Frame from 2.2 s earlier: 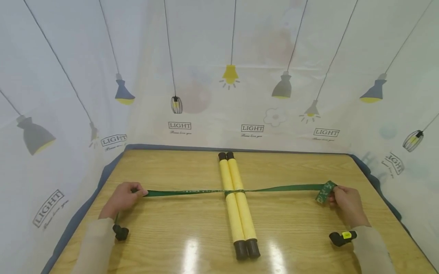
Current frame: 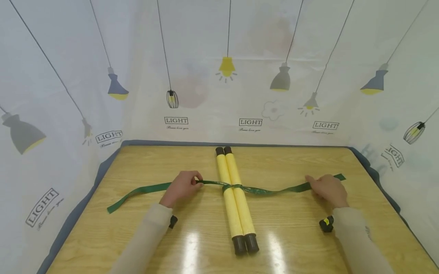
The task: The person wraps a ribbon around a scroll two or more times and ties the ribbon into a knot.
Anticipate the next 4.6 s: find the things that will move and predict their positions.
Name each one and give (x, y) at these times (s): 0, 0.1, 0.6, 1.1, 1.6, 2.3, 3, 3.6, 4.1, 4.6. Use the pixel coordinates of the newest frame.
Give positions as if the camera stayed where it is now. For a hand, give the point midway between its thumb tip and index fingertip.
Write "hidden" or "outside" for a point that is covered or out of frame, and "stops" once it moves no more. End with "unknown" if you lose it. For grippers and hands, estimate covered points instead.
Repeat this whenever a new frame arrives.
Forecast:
left hand: (205, 182) (205, 184) (210, 182) (210, 180) (213, 175) (219, 170) (223, 168) (225, 169) stops
right hand: (307, 183) (308, 183) (307, 182) (307, 185) (307, 173) (287, 155) (259, 153) (236, 154) (225, 157) (232, 157)

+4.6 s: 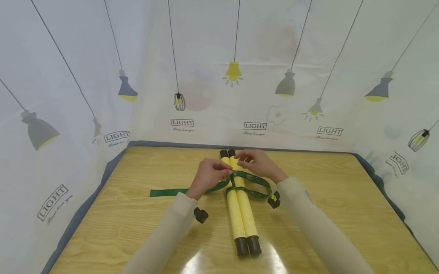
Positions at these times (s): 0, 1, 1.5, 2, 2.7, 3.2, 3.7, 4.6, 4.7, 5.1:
left hand: (232, 169) (233, 165) (222, 161) (221, 167) (219, 168) (213, 170) (219, 188) (244, 202) (240, 200) (233, 174)
right hand: (236, 160) (232, 172) (235, 172) stops

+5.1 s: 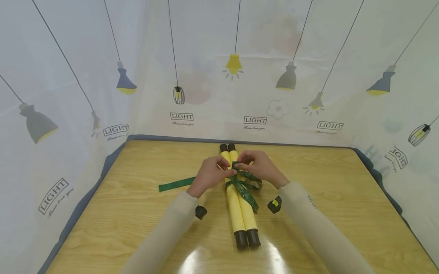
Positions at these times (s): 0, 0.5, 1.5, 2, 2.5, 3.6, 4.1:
left hand: (233, 168) (237, 165) (233, 166) (222, 168) (217, 169) (215, 169) (220, 164)
right hand: (236, 164) (236, 165) (241, 190) (252, 191) (264, 195) (283, 203) (267, 181)

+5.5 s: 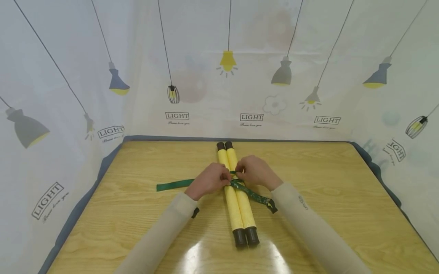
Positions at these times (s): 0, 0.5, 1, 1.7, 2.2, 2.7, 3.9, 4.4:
left hand: (231, 180) (234, 174) (232, 171) (232, 171) (224, 159) (221, 168) (208, 171) (205, 175)
right hand: (236, 172) (236, 171) (237, 170) (237, 172) (237, 173) (237, 174) (258, 171) (264, 174)

